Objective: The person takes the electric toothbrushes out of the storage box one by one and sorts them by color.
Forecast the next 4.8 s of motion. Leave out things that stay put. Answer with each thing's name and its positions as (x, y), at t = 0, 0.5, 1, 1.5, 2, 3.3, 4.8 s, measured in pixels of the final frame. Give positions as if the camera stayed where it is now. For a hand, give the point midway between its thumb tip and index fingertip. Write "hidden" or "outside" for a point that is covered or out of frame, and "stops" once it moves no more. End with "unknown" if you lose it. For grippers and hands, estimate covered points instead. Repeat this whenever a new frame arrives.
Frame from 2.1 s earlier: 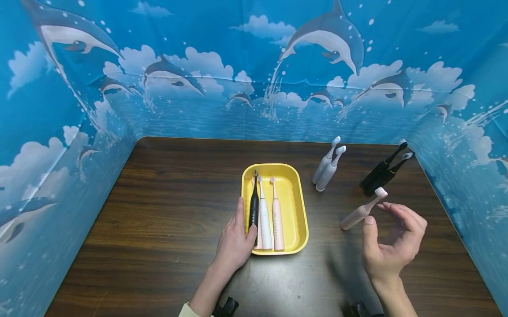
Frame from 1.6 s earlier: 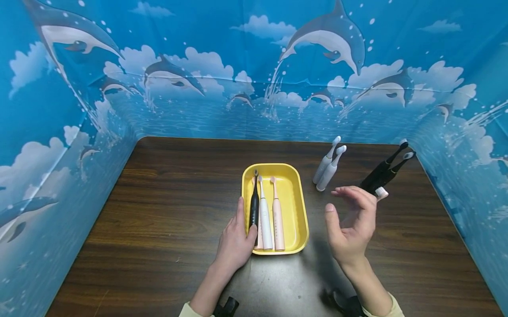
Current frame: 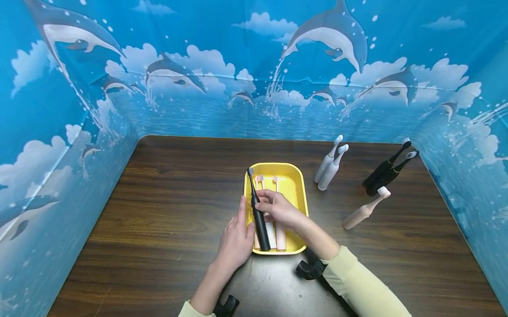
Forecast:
black electric toothbrush: (258, 212) (267, 209) (289, 194) (333, 165) (394, 144) (414, 178) (403, 175)
right hand: (248, 200) (259, 206) (281, 194) (323, 166) (381, 141) (410, 176) (404, 173)

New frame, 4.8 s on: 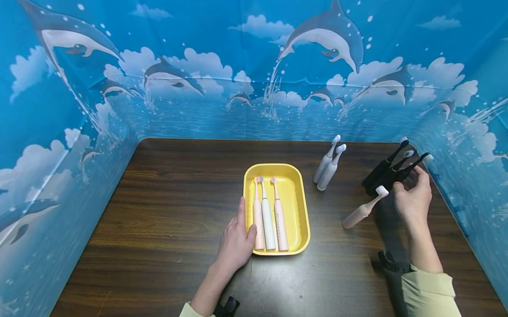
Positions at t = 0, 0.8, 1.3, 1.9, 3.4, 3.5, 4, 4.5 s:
right hand: (402, 172) (435, 157) (380, 165) (286, 192) (267, 199) (266, 201) (264, 205) (271, 199)

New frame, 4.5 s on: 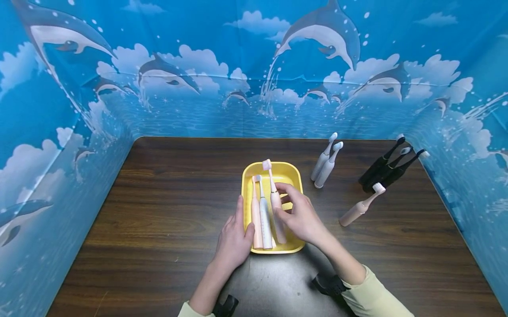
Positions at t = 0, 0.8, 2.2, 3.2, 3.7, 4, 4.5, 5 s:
pink electric toothbrush: (276, 204) (319, 193) (371, 218) (368, 216) stops
right hand: (269, 197) (313, 190) (367, 217) (364, 214) (387, 214) (369, 219) (281, 199) (256, 200)

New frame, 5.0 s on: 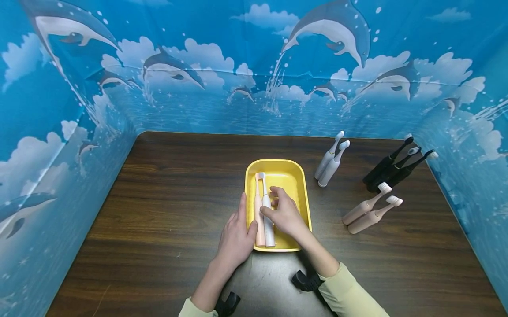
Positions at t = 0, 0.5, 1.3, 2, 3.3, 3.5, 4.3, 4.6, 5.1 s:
white electric toothbrush: (268, 211) (267, 211) (268, 201) (318, 173) (336, 173) stops
right hand: (260, 198) (259, 204) (260, 198) (309, 174) (330, 173) (330, 174) (329, 174) (330, 175) (317, 174)

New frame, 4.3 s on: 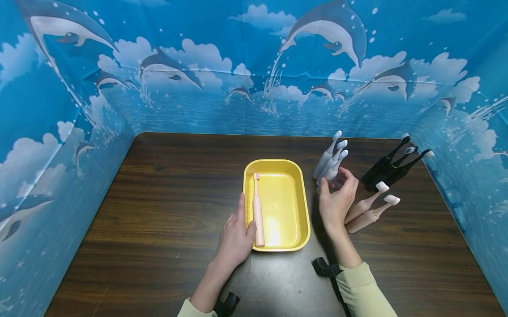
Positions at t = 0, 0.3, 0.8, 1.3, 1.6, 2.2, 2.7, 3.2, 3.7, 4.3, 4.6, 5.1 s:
pink electric toothbrush: (257, 210) (257, 210) (257, 210) (257, 210) (257, 210) (256, 210) (254, 208) (264, 194) (300, 185) (350, 204) (363, 219) (381, 231)
right hand: (327, 173) (328, 174) (315, 174) (266, 186) (262, 192) (256, 203) (247, 213) (257, 199) (290, 193) (332, 213) (346, 225) (368, 235)

